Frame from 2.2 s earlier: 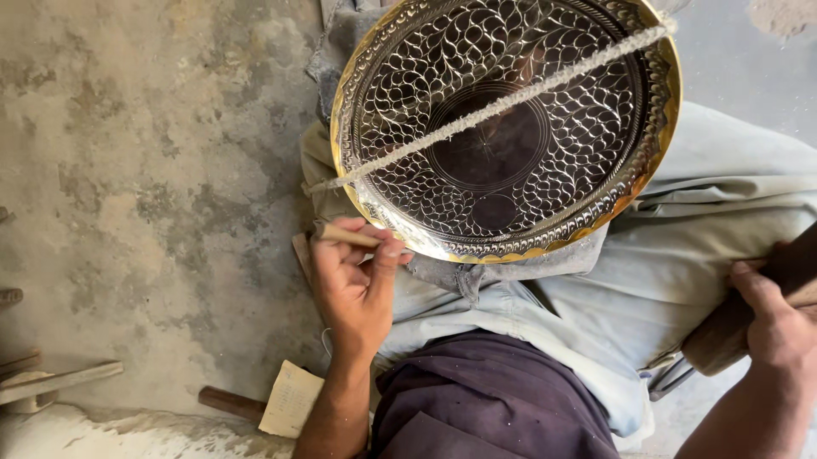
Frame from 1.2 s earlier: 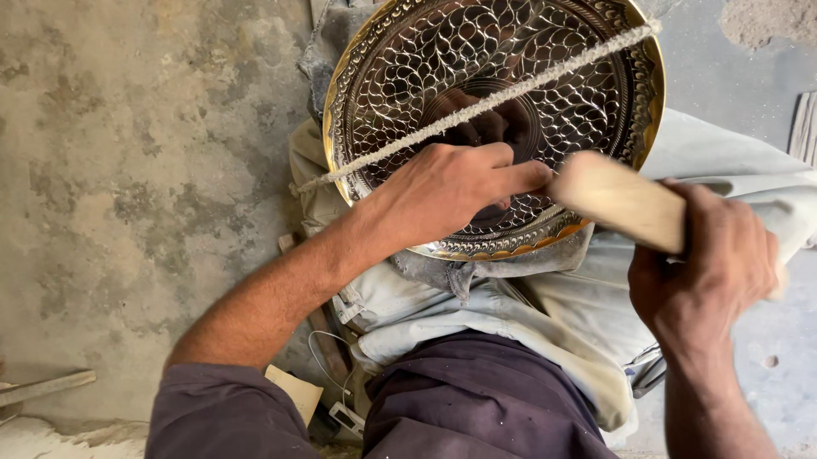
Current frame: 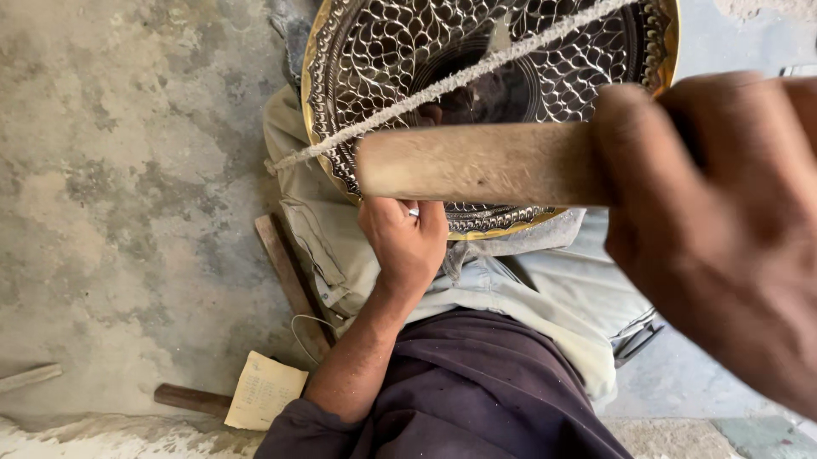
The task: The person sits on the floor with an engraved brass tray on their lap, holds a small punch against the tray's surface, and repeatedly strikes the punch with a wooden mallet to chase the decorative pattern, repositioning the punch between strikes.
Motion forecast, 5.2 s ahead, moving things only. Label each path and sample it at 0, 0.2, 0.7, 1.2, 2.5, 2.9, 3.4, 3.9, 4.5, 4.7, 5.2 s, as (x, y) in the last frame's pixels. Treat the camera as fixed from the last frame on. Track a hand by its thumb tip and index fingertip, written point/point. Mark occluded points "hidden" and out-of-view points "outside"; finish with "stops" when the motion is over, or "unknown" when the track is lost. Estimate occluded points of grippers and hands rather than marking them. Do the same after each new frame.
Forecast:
wooden mallet stick: (562, 163) (565, 117) (469, 161) (502, 136) (639, 261) (657, 237) (685, 200) (537, 144) (510, 153) (527, 143) (552, 141)
small metal punch: (433, 172) (427, 182) hidden hidden (570, 195) (537, 172) (531, 169) (489, 177) (444, 184) (429, 187) (483, 172)
left hand: (439, 172)/(415, 162) (459, 177)/(434, 169) (455, 194)/(445, 203) (476, 182)/(456, 179) (537, 190)/(556, 171) (512, 183)/(530, 157) (503, 177)/(524, 154) (469, 186)/(458, 181) (456, 185)/(442, 180) (463, 181)/(444, 173) (481, 175)/(464, 165)
right hand: (619, 170)/(593, 83) (658, 166)/(647, 59) (589, 173)/(514, 85) (619, 170)/(546, 97) (624, 298)/(666, 264) (672, 287)/(681, 303) (637, 231)/(655, 235) (608, 192)/(631, 181) (621, 181)/(642, 155) (624, 174)/(643, 144) (635, 167)/(649, 121)

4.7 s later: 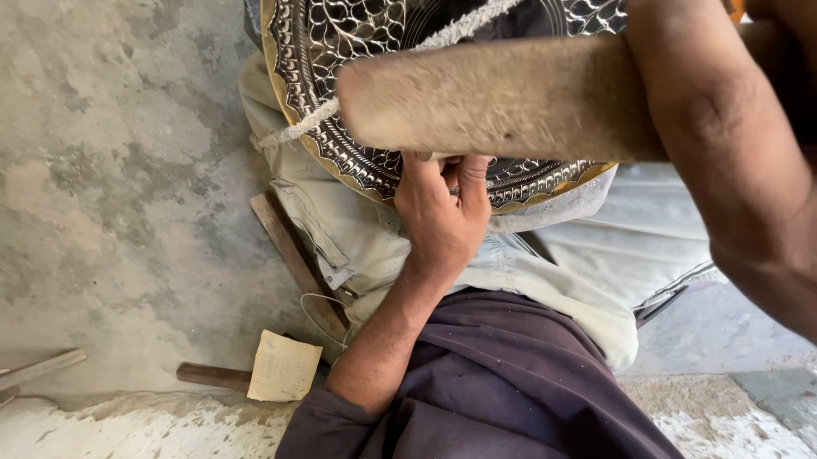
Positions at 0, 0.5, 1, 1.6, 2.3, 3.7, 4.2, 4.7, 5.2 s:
wooden mallet stick: (562, 99) (596, 96) (815, 93) (747, 215) (794, 167) (655, 37) outside (760, 54) (603, 60)
small metal punch: (440, 158) (505, 137) (584, 111) (618, 114) (582, 112) hidden (576, 73) (546, 76) (557, 83)
left hand: (480, 149)/(456, 140) (500, 141)/(480, 130) (548, 132)/(575, 104) (574, 124)/(606, 110) (542, 125)/(580, 100) (496, 113)/(478, 97) (545, 103)/(565, 61) (510, 99)/(541, 70) (469, 123)/(452, 113)
right hand: (689, 135)/(719, 93) (707, 125)/(734, 62) (753, 191)/(787, 139) (697, 258)/(764, 219) (749, 211)/(755, 185) (813, 26)/outside outside (779, 89)/outside (663, 59)/outside

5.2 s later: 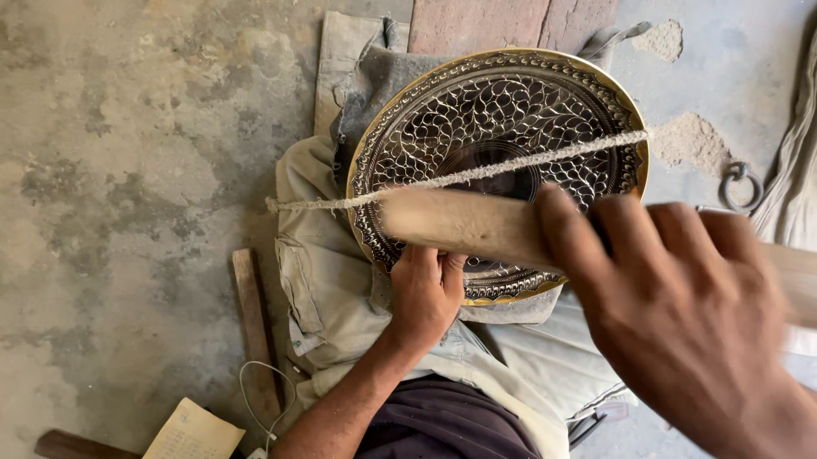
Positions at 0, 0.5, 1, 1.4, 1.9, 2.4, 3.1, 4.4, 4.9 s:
wooden mallet stick: (562, 237) (585, 268) (682, 294) (626, 275) (573, 234) (545, 269) (755, 195) (632, 330) (695, 321)
small metal punch: (524, 236) (531, 242) (538, 248) (537, 246) hidden hidden (514, 216) (572, 254) (569, 246)
left hand: (461, 246)/(452, 237) (464, 237)/(456, 227) (501, 247)/(535, 236) (500, 252)/(528, 236) (471, 248)/(457, 234) (450, 257)/(448, 238) (523, 234)/(519, 203) (539, 234)/(577, 240) (531, 230)/(574, 228)
right hand: (590, 244)/(558, 178) (648, 285)/(618, 222) (673, 324)/(708, 286) (628, 296)/(658, 259) (622, 262)/(603, 184) (608, 273)/(559, 206) (695, 240)/(728, 182) (613, 344)/(650, 328) (637, 318)/(684, 287)

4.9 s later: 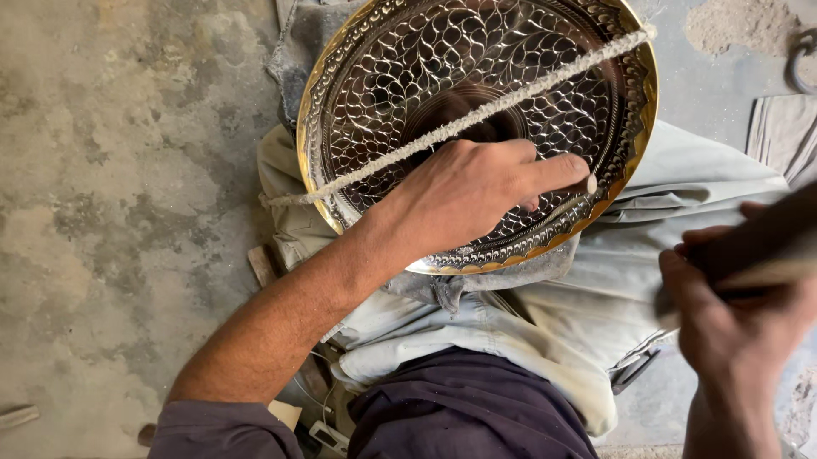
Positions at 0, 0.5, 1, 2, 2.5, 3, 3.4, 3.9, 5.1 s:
wooden mallet stick: (753, 252) (614, 166) (612, 169) (694, 264) (728, 188) (554, 184) (617, 165) (710, 271) (547, 172)
small metal punch: (578, 186) hidden hidden (535, 176) (547, 183) (504, 190) (468, 196) (562, 216) hidden
left hand: (530, 175)/(581, 163) (491, 191)/(485, 175) (479, 196)/(462, 181) (529, 196)/(546, 162) (502, 185)/(536, 174) (461, 205)/(446, 205) (487, 202)/(476, 182) (513, 198)/(549, 196) (460, 201)/(445, 193)
right hand: (676, 258)/(735, 212) (684, 188)/(679, 124) (692, 184)/(669, 107) (670, 289)/(712, 255) (665, 226)/(686, 201) (660, 213)/(604, 135) (707, 181)/(670, 124) (639, 279)/(680, 254) (632, 199)/(590, 118)

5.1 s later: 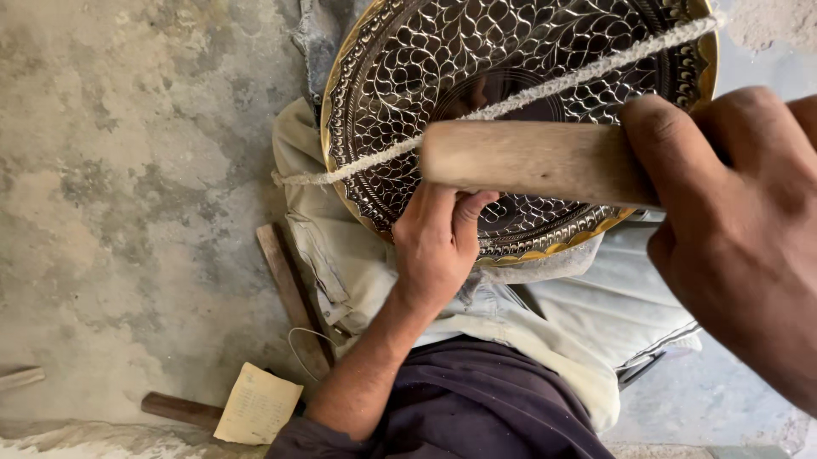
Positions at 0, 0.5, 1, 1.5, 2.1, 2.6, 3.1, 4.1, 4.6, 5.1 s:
wooden mallet stick: (587, 163) (564, 149) (754, 153) (646, 282) (758, 180) (530, 193) (472, 149) (640, 295) (592, 265) (531, 226)
small metal punch: hidden hidden (544, 179) (580, 212) (541, 180) hidden hidden (577, 245) (501, 182) (477, 201)
left hand: (486, 189)/(471, 180) (480, 190)/(461, 187) (512, 185)/(543, 166) (533, 193)/(558, 190) (502, 187)/(532, 167) (459, 211)/(455, 199) (469, 207)/(452, 198) (538, 220)/(557, 215) (506, 206)/(501, 167) (491, 205)/(480, 182)
right hand: (677, 196)/(644, 108) (658, 155)/(625, 77) (702, 234)/(720, 168) (638, 303)/(670, 274) (708, 233)/(721, 204) (643, 195)/(604, 137) (614, 185)/(562, 108) (642, 317)/(672, 294) (685, 269)/(694, 257) unknown

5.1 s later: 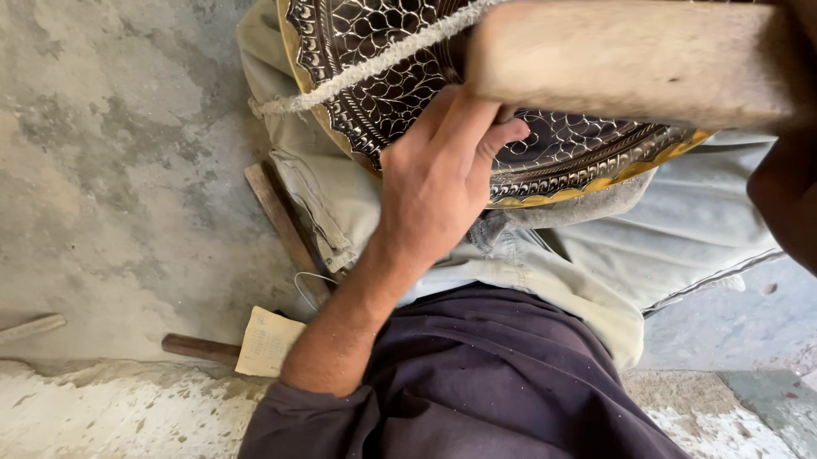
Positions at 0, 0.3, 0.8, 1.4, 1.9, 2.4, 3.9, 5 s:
wooden mallet stick: (582, 147) (523, 105) (439, 157) (467, 85) outside (684, 233) (782, 246) outside
small metal punch: (506, 115) hidden hidden hidden (539, 94) (627, 156) (391, 220) (468, 101)
left hand: (524, 120)/(512, 87) (470, 147)/(454, 154) (469, 168)/(468, 144) (488, 151)/(457, 138) (540, 109)/(545, 80) (581, 144)/(618, 134) (424, 232)/(397, 200) (508, 124)/(477, 109)

